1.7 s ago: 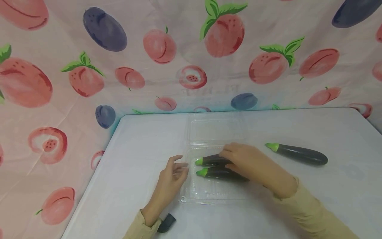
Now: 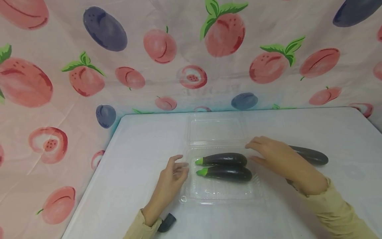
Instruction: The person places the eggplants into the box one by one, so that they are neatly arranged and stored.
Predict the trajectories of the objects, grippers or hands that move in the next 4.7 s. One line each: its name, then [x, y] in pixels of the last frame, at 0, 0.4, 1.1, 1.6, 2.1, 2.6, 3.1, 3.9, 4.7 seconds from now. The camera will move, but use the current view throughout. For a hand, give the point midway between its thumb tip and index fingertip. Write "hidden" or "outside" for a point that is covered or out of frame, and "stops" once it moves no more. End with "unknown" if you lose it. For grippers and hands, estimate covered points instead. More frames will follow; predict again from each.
dark purple eggplant with green stem: [302, 153] [302, 153] [302, 153] [302, 153] [300, 154] [299, 154] [298, 154] [298, 153] [294, 151]
right hand: [250, 153] [254, 151] [263, 150] [269, 149] [272, 149] [275, 148] [276, 149] [277, 148] [273, 145]

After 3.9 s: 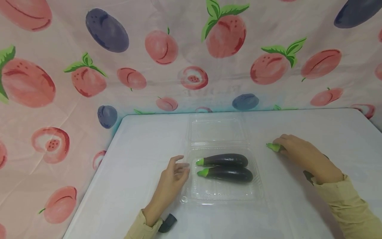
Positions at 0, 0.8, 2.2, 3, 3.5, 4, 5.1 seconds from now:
dark purple eggplant with green stem: [299, 154] [295, 152] [281, 154] [269, 158] [263, 160] [258, 162] [247, 168]
right hand: [277, 149] [274, 146] [260, 147] [248, 150] [242, 154] [237, 156] [226, 159]

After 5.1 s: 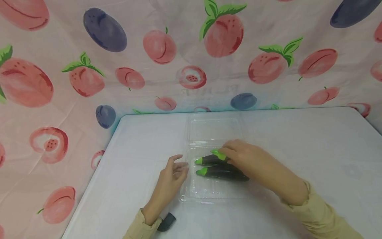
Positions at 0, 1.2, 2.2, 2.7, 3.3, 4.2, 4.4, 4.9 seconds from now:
dark purple eggplant with green stem: [244, 165] [232, 172] [226, 180] [225, 184] [225, 185] stops
right hand: [224, 158] [211, 167] [208, 176] [207, 178] [207, 182] [207, 187] stops

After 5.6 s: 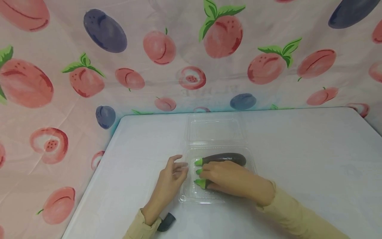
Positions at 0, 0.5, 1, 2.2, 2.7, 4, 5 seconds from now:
left hand: [186, 162] [187, 160] [185, 156] [184, 142] [184, 137] [188, 139] [188, 138]
right hand: [206, 184] [210, 176] [219, 164] [240, 138] [245, 133] stops

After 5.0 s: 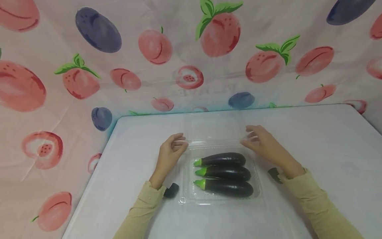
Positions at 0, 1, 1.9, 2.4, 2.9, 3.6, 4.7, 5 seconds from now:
right hand: [245, 135] [247, 130] [249, 129] [249, 131] [251, 130] [251, 131] [252, 138] [252, 138]

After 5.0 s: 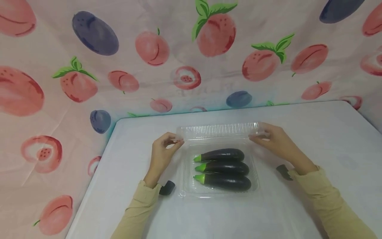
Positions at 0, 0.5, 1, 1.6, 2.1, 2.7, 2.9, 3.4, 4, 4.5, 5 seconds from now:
clear plastic clamshell box: [218, 159] [219, 164] [220, 165] stops
left hand: [183, 140] [182, 144] [181, 148] [183, 150] [184, 153] [184, 153] [184, 153] [184, 152] [178, 160] [181, 174] [185, 182]
right hand: [250, 136] [253, 140] [256, 142] [254, 146] [253, 147] stops

